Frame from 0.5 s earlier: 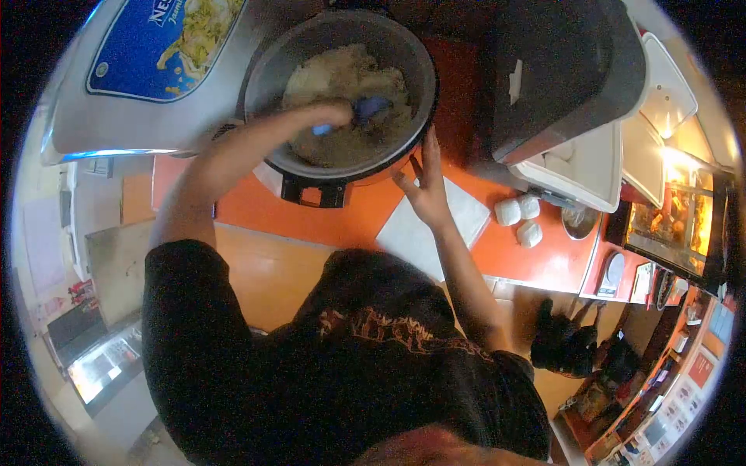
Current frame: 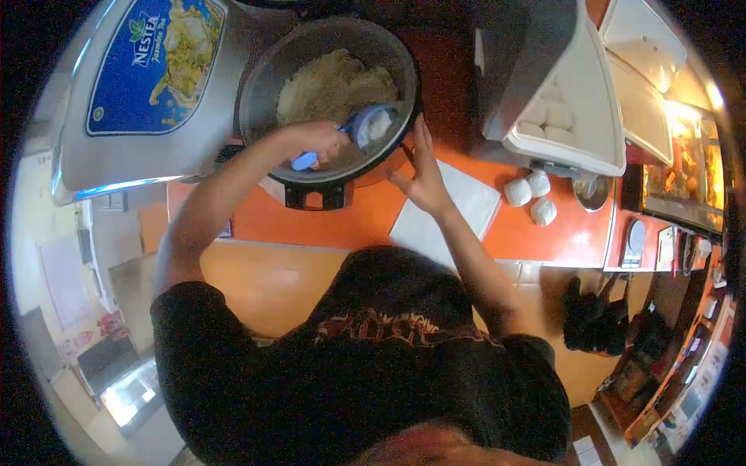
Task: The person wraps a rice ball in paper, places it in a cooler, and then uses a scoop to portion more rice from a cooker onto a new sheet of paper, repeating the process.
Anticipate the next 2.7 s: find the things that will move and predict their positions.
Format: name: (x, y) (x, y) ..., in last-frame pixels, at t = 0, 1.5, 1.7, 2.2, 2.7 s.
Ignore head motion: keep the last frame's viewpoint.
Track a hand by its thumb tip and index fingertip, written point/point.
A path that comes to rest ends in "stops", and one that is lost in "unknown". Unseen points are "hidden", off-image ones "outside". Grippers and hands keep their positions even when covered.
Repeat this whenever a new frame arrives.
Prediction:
blue plastic rice scoop: (358, 130) (443, 207) (332, 112) hidden hidden
unwrapped rice ball: (375, 126) (455, 234) stops
left hand: (347, 136)/(342, 148) (430, 229)/(416, 210) (336, 150)/(304, 129) (305, 120)/(300, 113) (430, 233)/(433, 227)
right hand: (387, 169)/(419, 116) (456, 272)/(466, 238) (460, 269)/(458, 261) (464, 260)/(465, 258) (466, 255)/(469, 253)

